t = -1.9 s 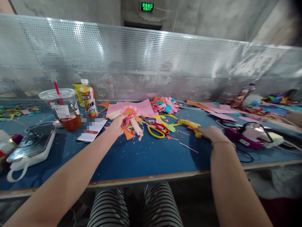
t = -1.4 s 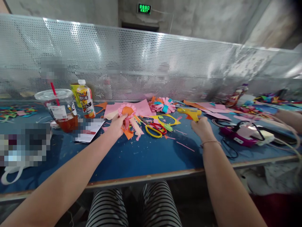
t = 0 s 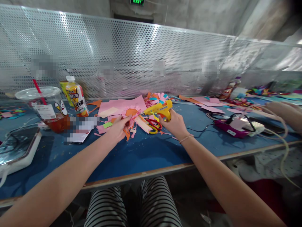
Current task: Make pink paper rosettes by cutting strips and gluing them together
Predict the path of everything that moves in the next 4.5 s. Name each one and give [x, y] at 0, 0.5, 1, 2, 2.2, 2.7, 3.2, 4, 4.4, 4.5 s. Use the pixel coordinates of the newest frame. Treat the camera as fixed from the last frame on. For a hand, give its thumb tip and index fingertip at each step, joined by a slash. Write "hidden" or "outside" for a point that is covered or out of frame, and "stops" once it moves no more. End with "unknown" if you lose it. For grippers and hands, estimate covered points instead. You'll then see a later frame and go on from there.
pink paper rosette with orange center: [132, 114] [131, 112] [129, 108] [124, 109] [124, 108] [125, 109] [128, 110] [147, 95] [131, 126] [132, 127]
yellow hot glue gun: [161, 109] [179, 103] [194, 120] stops
left hand: [132, 116]/[129, 116] [132, 116]/[129, 115] [130, 113]/[126, 110] [122, 113]/[120, 110] stops
right hand: [159, 117]/[164, 114] [171, 111]/[179, 107] [155, 112]/[151, 109] [132, 116]/[133, 114] [132, 115]/[133, 113] [132, 115]/[133, 115] [131, 114]/[135, 117] [146, 102]/[146, 103] [136, 128]/[136, 121] [136, 129]/[136, 123]

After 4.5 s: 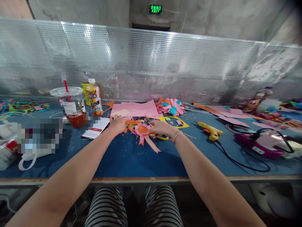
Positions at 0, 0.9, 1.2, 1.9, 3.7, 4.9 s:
large pink paper sheet: [135, 109] [135, 109] [135, 109] [135, 109] [135, 109] [133, 103]
left hand: [125, 125]/[127, 124] [140, 134]/[144, 125] [142, 121]/[141, 120] [138, 122]/[139, 123] [134, 123]/[135, 123] [137, 126]/[138, 126]
right hand: [147, 132]/[147, 127] [151, 117]/[152, 112] [147, 120]/[146, 114] [144, 126]/[141, 120] [166, 121]/[167, 117] [145, 105]/[147, 104]

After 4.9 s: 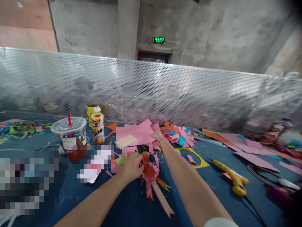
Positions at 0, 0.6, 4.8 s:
yellow-handled scissors: [170, 190] [170, 190] [188, 163]
large pink paper sheet: [137, 133] [172, 100] hidden
right hand: [149, 132]/[151, 130] [187, 116]/[189, 104] [180, 144]/[169, 142]

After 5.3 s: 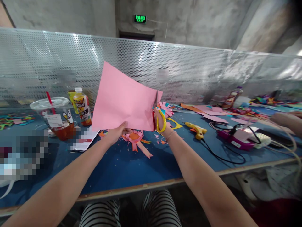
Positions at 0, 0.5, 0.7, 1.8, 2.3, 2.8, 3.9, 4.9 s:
yellow-handled scissors: [159, 119] [159, 118] [161, 118] [164, 117] [171, 129] [169, 132] [170, 131] [146, 129]
large pink paper sheet: [125, 101] [127, 103] [128, 104] [121, 101] [125, 115] stops
pink paper strip: [159, 97] [159, 97] [159, 97] [159, 97] [159, 97] [157, 128] [127, 129] [124, 122]
right hand: [156, 107]/[150, 114] [154, 107]/[149, 109] [157, 106]/[148, 110] [158, 106]/[158, 115] [167, 125]/[169, 126] [156, 131]/[161, 127] [168, 130]/[169, 128] [137, 127]/[140, 132]

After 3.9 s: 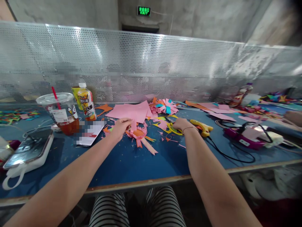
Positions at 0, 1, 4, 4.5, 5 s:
yellow hot glue gun: [203, 127] [203, 127] [196, 122] [190, 123] [189, 102]
yellow-handled scissors: [175, 129] [151, 125] [169, 131] stops
pink paper strip: [134, 125] [131, 117] [134, 124] [133, 121] [137, 123]
left hand: [135, 121]/[133, 123] [131, 115]/[128, 118] [133, 121]/[130, 116] [133, 120]/[131, 118] [136, 122]/[134, 121]
right hand: [173, 127]/[174, 125] [142, 124]/[145, 129] [192, 126]/[196, 122] [188, 126]/[193, 125] [186, 108]/[191, 106]

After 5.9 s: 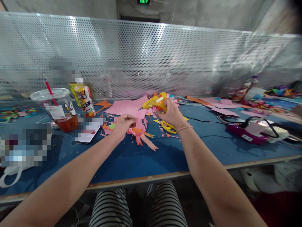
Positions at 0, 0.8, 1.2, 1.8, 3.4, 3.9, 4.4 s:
yellow hot glue gun: [157, 102] [156, 102] [157, 101] [158, 101] [158, 100] [188, 111] hidden
right hand: [157, 110]/[161, 105] [157, 110]/[162, 107] [158, 110]/[163, 107] [159, 109]/[164, 106] [157, 108]/[165, 105] [183, 112]/[190, 107] [167, 112]/[168, 106]

